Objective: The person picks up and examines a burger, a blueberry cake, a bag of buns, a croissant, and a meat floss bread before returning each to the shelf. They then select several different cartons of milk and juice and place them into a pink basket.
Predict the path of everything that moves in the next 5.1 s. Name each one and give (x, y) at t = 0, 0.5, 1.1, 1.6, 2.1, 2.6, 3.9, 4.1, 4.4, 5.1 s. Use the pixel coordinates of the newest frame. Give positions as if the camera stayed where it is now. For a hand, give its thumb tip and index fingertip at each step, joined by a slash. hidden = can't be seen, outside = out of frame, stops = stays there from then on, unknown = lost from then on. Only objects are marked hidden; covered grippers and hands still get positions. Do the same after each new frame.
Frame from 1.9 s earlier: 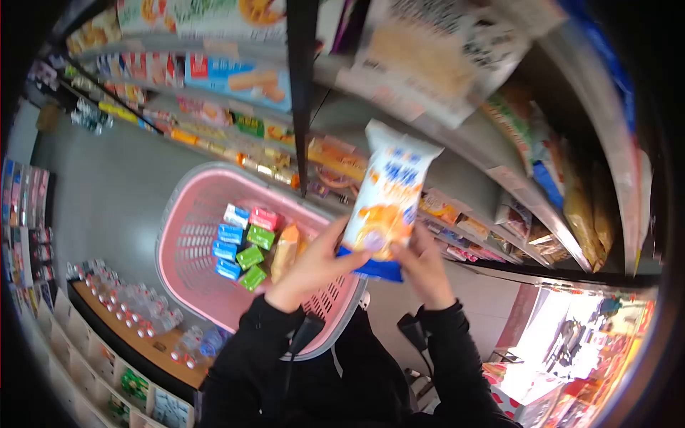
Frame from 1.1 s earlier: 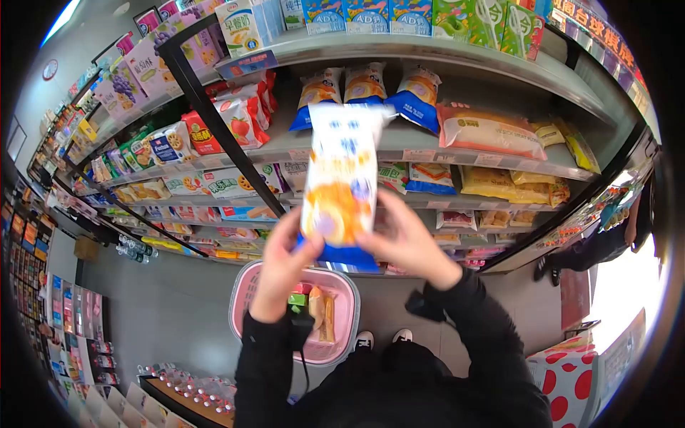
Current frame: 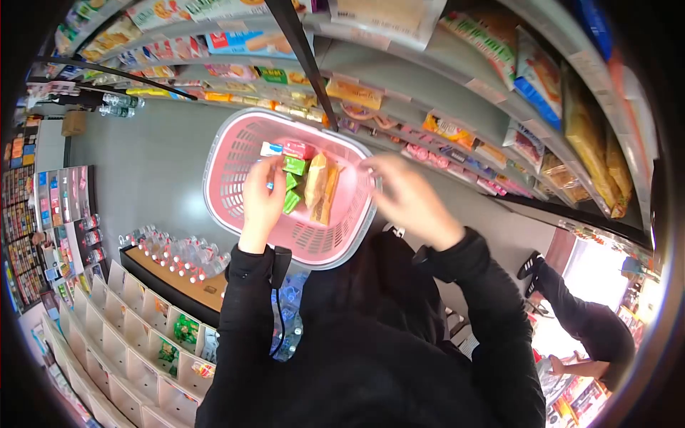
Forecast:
yellow and orange meat floss bread pack: (316, 182) (317, 182) (309, 177) (358, 192) (406, 189) (419, 206) (413, 177) (421, 167) (452, 117) (439, 155)
left hand: (278, 171)/(280, 160) (319, 196)/(315, 195) (279, 198)/(274, 189) (319, 226)/(318, 198) (378, 237)/(381, 230) (402, 189)/(417, 183) (369, 155)/(380, 152) (385, 156)/(389, 159) (424, 96)/(424, 99) (403, 141)/(401, 143)
right hand: (378, 191)/(368, 165) (310, 166)/(316, 166) (319, 179)/(321, 176) (411, 204)/(402, 192) (467, 180)/(456, 173) (463, 169)/(449, 167) (453, 202)/(450, 201) (464, 189)/(463, 189) (493, 141)/(490, 140) (486, 181)/(484, 181)

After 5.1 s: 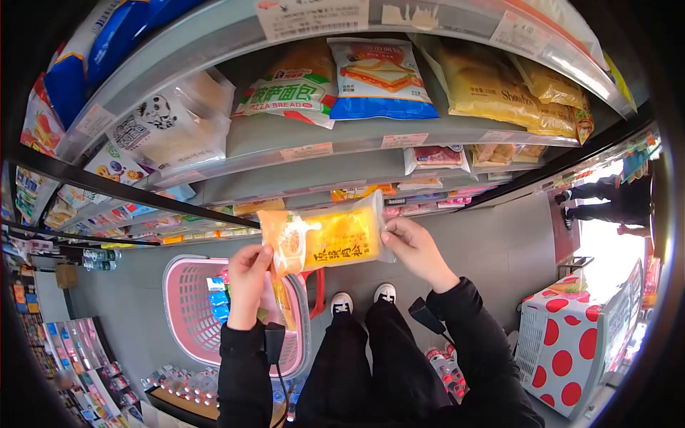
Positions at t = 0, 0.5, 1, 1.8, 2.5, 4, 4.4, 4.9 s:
yellow and orange meat floss bread pack: (324, 238) (334, 246) (359, 270) (488, 191) hidden outside stops
long pink meat floss bread pack: hidden hidden (496, 0) (496, 0) outside (317, 187) (325, 171) (325, 165)
left hand: (269, 250)/(272, 251) (278, 255)/(281, 256) (275, 290)/(280, 295) (165, 252)/(217, 212) unknown
right hand: (386, 236)/(386, 237) (396, 246)/(397, 247) (449, 270)/(446, 270) (616, 211)/(604, 196) unknown

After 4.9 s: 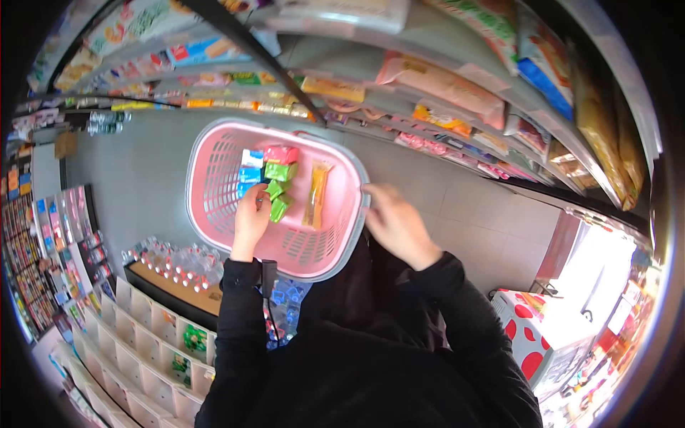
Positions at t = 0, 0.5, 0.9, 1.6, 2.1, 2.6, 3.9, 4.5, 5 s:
slim yellow bread stick pack: (317, 195) (314, 200) (311, 203) (459, 300) (647, 257) hidden hidden hidden hidden
green yogurt drink carton: (277, 210) (277, 210) (277, 210) (277, 210) (277, 210) (277, 210) (277, 210) (272, 216) (397, 299)
left hand: (267, 196)/(265, 184) (288, 202)/(288, 200) (285, 207)/(288, 207) (422, 330)/(440, 281) unknown
right hand: (368, 212)/(368, 190) (313, 171)/(317, 167) (307, 173)/(309, 170) (536, 305)/(536, 283) (631, 313)/(635, 287) unknown

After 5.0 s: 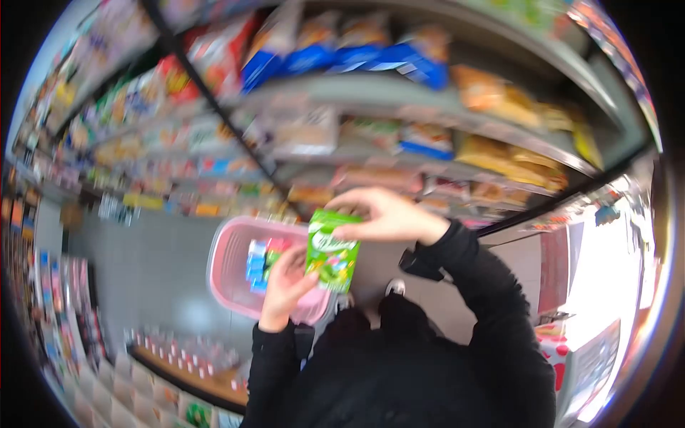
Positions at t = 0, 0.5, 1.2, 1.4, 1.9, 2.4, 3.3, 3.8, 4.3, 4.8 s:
green yogurt drink carton: (333, 250) (553, 216) (613, 102) (607, 90) (613, 51) (601, 44) outside outside hidden hidden
left hand: (319, 277)/(310, 244) (544, 240)/(542, 200) (616, 116)/(604, 93) (609, 103)/(593, 76) (606, 62)/(598, 34) (609, 72)/(593, 37) outside outside (385, 234)/(383, 221) (274, 295)/(272, 289)
right hand: (342, 239)/(332, 207) (575, 243)/(575, 201) (635, 120)/(620, 92) (628, 104)/(613, 79) unknown

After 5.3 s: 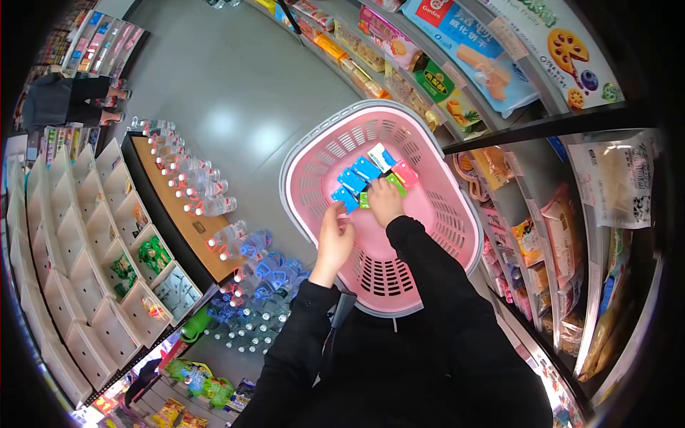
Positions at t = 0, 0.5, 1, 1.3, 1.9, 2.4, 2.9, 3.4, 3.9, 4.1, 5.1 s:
green yogurt drink carton: (367, 199) (439, 268) (572, 396) hidden hidden hidden hidden hidden hidden hidden hidden
green yogurt drink carton: (395, 185) (395, 185) (395, 185) (395, 185) (395, 185) (395, 185) (395, 185) (395, 185) (395, 185) (395, 185) (397, 224)
left hand: (348, 223)/(339, 202) (407, 292)/(408, 253) (545, 415)/(563, 386) unknown
right hand: (373, 195)/(373, 194) (473, 279)/(464, 252) (561, 426)/(592, 386) unknown

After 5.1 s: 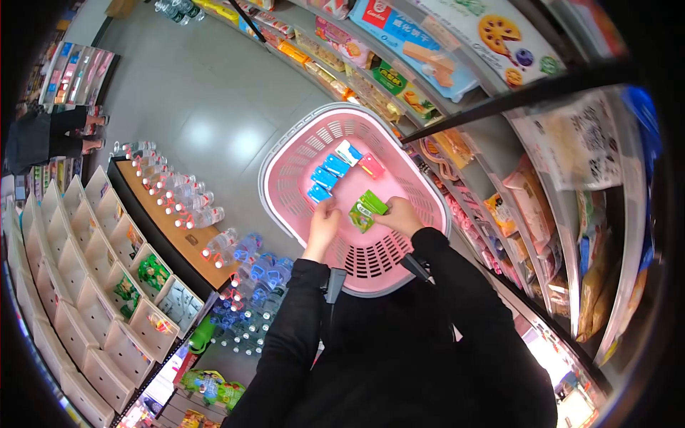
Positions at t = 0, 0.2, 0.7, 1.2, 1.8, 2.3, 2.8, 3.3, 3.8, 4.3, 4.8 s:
green yogurt drink carton: (367, 211) (393, 243) (552, 405) hidden hidden hidden hidden hidden hidden hidden hidden
pink yogurt drink carton: (371, 166) (371, 166) (371, 166) (371, 166) (371, 166) (371, 166) (371, 166) (371, 165) (440, 314) (549, 384) hidden
left hand: (338, 208)/(333, 198) (371, 243)/(368, 220) (535, 414)/(562, 378) unknown
right hand: (376, 218)/(389, 212) (415, 246)/(421, 234) (567, 423)/(577, 392) unknown

